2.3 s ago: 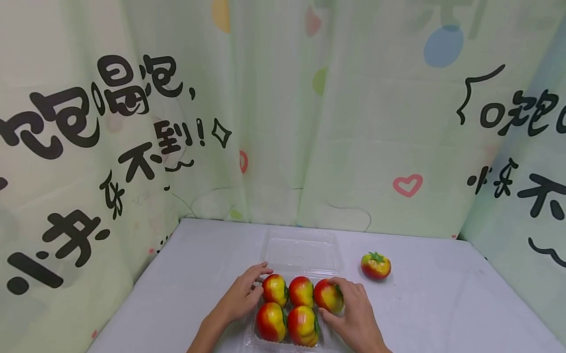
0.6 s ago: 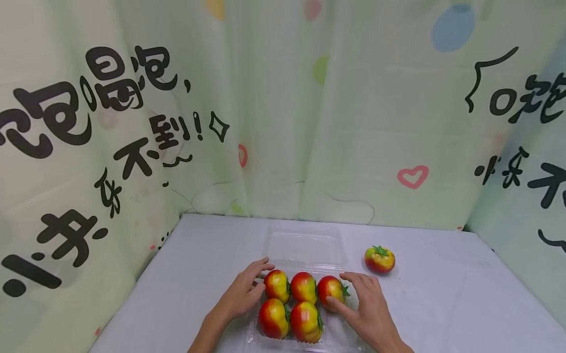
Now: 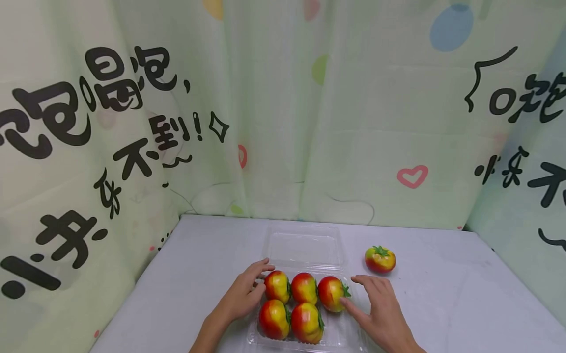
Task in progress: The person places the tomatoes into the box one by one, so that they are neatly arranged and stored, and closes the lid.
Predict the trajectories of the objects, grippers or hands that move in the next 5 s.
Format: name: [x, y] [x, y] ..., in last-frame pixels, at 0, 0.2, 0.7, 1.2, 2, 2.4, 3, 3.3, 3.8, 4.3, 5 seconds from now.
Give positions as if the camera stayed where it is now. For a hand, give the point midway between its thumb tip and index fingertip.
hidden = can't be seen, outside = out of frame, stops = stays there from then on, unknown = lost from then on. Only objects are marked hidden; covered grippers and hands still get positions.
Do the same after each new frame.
right hand: [351, 287] [354, 287] [359, 280] [362, 272] [375, 256] [377, 254] [376, 252] [379, 254] [385, 256] [383, 257] [379, 256]

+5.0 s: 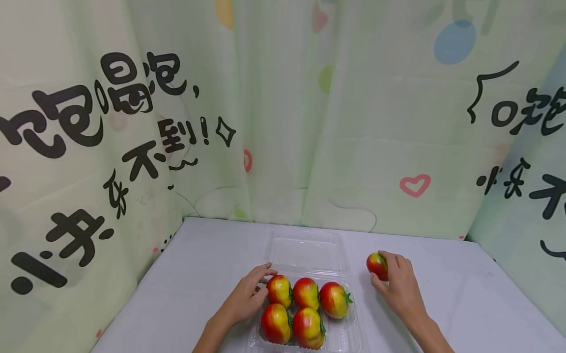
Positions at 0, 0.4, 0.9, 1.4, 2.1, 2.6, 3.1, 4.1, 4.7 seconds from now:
red and yellow tomato: [378, 266] [376, 267] [375, 272] [373, 279] [369, 286] [368, 291] [363, 297] [349, 315] [340, 324]
right hand: [381, 263] [380, 266] [377, 269] [375, 276] [371, 282] [369, 286] [363, 292] [348, 309] [338, 318]

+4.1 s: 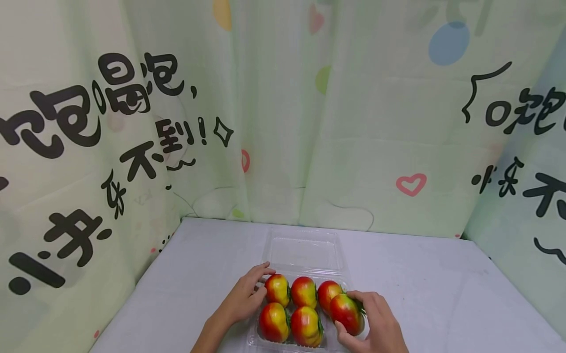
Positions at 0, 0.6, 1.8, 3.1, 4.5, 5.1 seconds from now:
red and yellow tomato: [347, 313] [338, 323] [338, 329] [348, 322] stops
left hand: [279, 276] [280, 277] [279, 276] [275, 267] [280, 255] [283, 247]
right hand: [346, 307] [335, 315] [335, 322] [352, 276] [349, 264] [350, 252]

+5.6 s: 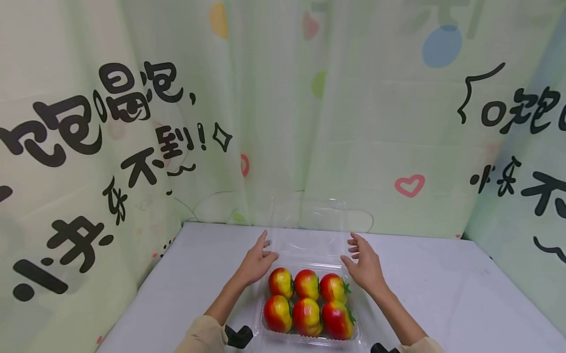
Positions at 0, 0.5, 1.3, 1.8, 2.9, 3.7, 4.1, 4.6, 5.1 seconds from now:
clear plastic clamshell box: [307, 292] [307, 292] [308, 280] [309, 280] [309, 283] [308, 287] stops
left hand: [281, 240] [281, 234] [282, 230] [276, 235] [272, 255] [273, 275] [273, 281] [272, 285] [272, 295]
right hand: [353, 244] [355, 239] [362, 235] [363, 245] [371, 263] [365, 286] [364, 295] [362, 302] [361, 316]

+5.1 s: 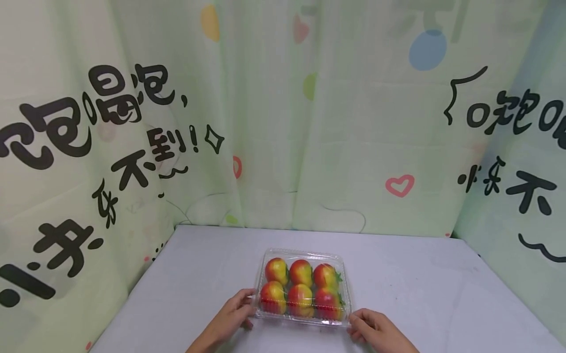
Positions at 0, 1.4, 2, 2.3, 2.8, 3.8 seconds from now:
left hand: [265, 296] [267, 314] [267, 316] [266, 318] [266, 313] [266, 311]

